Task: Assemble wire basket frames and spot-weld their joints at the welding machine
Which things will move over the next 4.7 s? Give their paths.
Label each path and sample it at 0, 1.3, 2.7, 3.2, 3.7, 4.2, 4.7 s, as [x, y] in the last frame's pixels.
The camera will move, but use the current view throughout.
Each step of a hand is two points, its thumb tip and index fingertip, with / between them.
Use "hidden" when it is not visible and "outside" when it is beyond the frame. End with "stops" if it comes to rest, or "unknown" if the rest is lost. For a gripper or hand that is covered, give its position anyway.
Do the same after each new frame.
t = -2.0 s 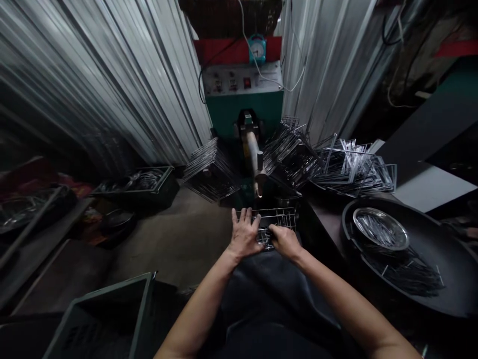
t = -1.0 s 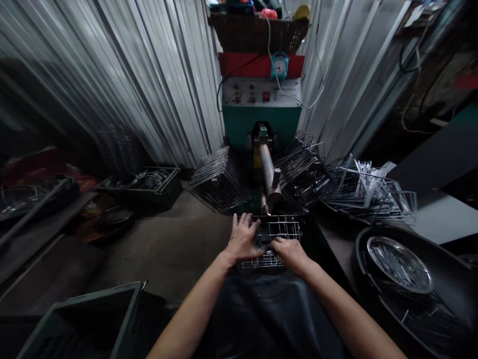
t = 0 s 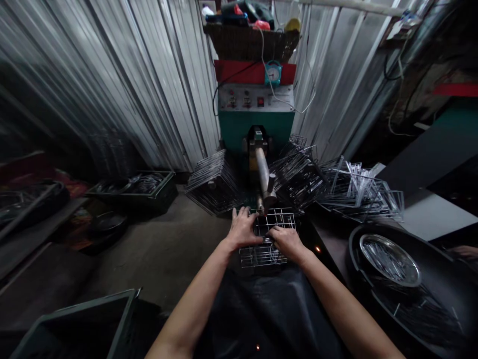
rectangular wire basket: [266, 236] [263, 221] [262, 249] [236, 254] [239, 245] stops
left hand: [261, 240]/[259, 215] [260, 220]/[254, 201] [249, 259]/[241, 225] [256, 262]/[258, 229] [255, 259]/[260, 227] [253, 250]/[258, 219] [257, 244]/[259, 216]
right hand: [274, 239]/[268, 237] [276, 217]/[272, 214] [282, 265]/[278, 255] [269, 260]/[264, 256] [268, 255]/[262, 249] [267, 247]/[260, 244] [267, 239]/[262, 238]

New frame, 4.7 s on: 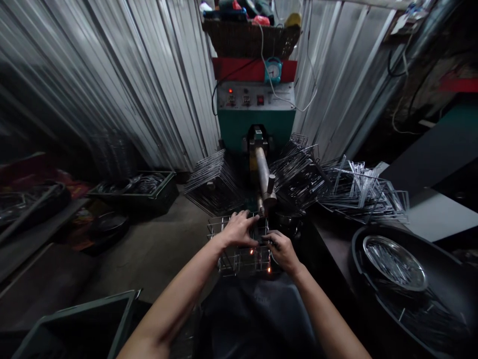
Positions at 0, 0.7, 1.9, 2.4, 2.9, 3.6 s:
rectangular wire basket: [240, 243] [243, 231] [248, 225] [246, 228] [247, 233] [248, 246]
left hand: [256, 246]/[258, 217] [259, 231]/[258, 206] [240, 227]/[239, 203] [239, 227]/[238, 206] [238, 234]/[235, 212] [236, 252]/[232, 225]
right hand: [267, 242]/[261, 240] [275, 254]/[276, 246] [299, 286]/[295, 283] [295, 293]/[289, 288] [298, 292]/[292, 287] [300, 296]/[294, 289]

